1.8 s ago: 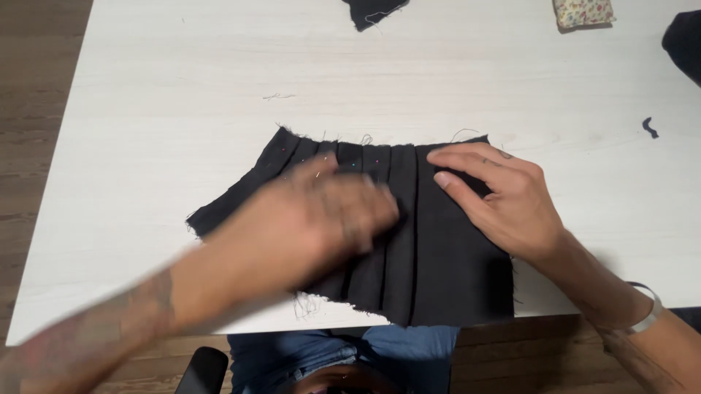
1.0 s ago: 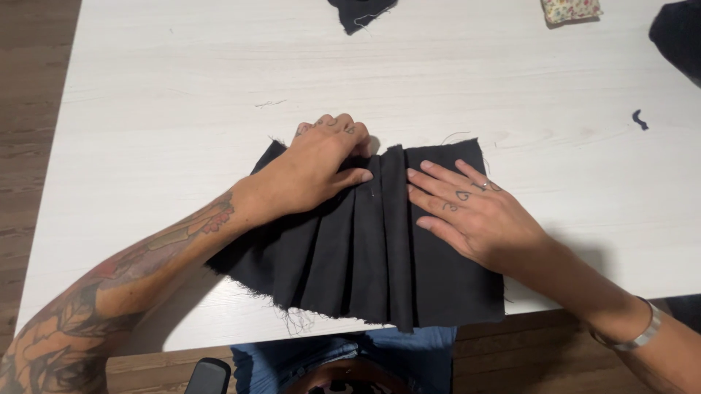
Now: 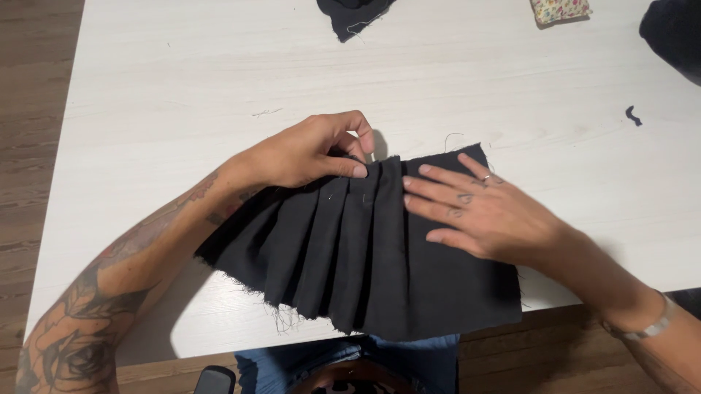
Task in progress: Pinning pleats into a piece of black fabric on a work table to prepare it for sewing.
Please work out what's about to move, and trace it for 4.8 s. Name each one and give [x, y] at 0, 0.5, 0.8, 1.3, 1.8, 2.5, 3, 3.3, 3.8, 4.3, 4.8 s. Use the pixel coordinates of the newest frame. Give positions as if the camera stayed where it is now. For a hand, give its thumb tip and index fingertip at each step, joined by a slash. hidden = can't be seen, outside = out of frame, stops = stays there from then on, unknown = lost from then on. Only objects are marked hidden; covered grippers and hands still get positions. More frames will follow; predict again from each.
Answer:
black pleated fabric piece: [361, 241] [367, 246] [366, 244] [353, 244] [358, 243] [374, 245] [378, 247] [383, 246] [381, 242] [383, 241] [374, 240]
left hand: [365, 172]/[364, 157] [376, 171]/[380, 155] [369, 171]/[375, 157] [352, 170]/[351, 158] [350, 182]/[351, 159] [387, 174]/[389, 156] [387, 184]/[394, 154] [397, 180]/[401, 152] [342, 252]/[370, 197] [311, 242]/[321, 185] [324, 300]/[357, 247]
right hand: [433, 238]/[405, 198] [432, 229]/[415, 197] [431, 237]/[409, 204] [426, 238]/[405, 194] [422, 237]/[404, 198] [424, 237]/[409, 200] [426, 219]/[428, 185] [428, 218]/[427, 182] [438, 205]/[422, 191] stops

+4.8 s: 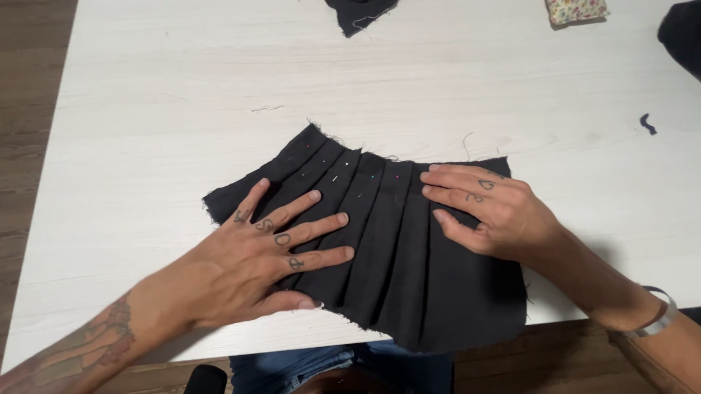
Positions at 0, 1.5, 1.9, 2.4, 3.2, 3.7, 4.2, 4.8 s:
floral pincushion: [576, 9] [576, 9] [576, 9] [576, 9] [576, 9] outside outside [578, 30]
left hand: [318, 305]/[354, 251] [387, 241]/[412, 199] [389, 235]/[410, 181] [391, 247]/[420, 204] [392, 247]/[421, 204] [394, 243]/[421, 202] stops
right hand: [437, 206]/[425, 193] [443, 216]/[424, 211] [449, 216]/[428, 213] [469, 187]/[452, 181] outside outside outside outside

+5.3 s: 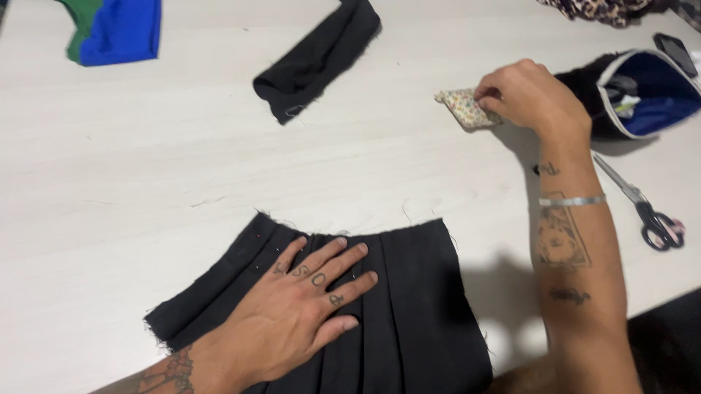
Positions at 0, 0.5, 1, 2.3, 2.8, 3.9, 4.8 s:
left hand: [355, 322]/[375, 276] [356, 321]/[375, 275] [354, 320]/[373, 275] [358, 341]/[380, 288] stops
right hand: [487, 101]/[480, 101] [481, 94]/[476, 97] [500, 56]/[504, 58] [371, 241]/[371, 247] [375, 251]/[384, 263] [377, 256]/[376, 267] [398, 253]/[376, 241]

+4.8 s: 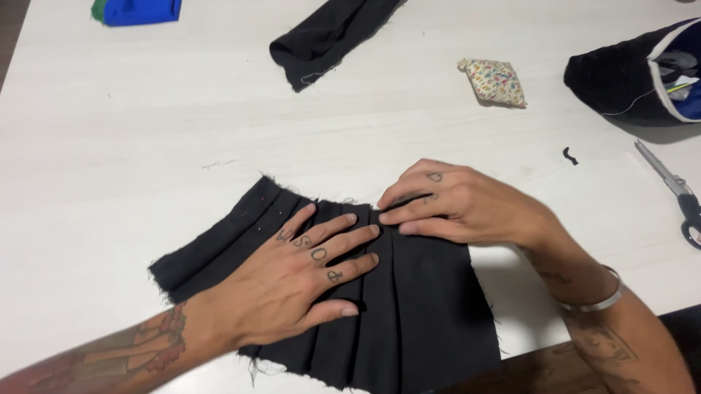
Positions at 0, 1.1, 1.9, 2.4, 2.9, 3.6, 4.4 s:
black pleated fabric piece: [337, 290] [337, 290] [316, 293] [320, 296] [325, 290] [338, 287] [344, 282]
left hand: [357, 314]/[378, 262] [272, 232]/[258, 162] [338, 243]/[337, 202] [354, 229]/[339, 227] [365, 217]/[356, 215] [379, 200]/[381, 197] [383, 196]/[392, 195]
right hand: [402, 231]/[380, 218] [422, 206]/[409, 177] [420, 270]/[410, 247] [418, 284]/[404, 252] [423, 289]/[393, 250] [440, 278]/[423, 254] [449, 291]/[411, 257]

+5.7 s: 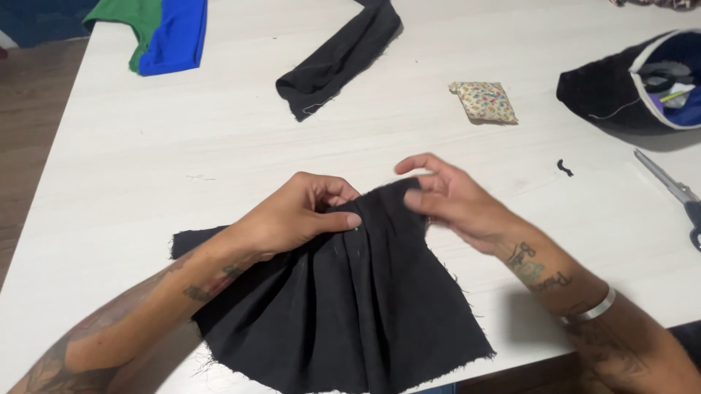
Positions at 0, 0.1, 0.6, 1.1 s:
right hand: [405, 198]/[402, 176] [391, 214]/[388, 187] [399, 198]/[399, 194] [396, 203]/[402, 198]

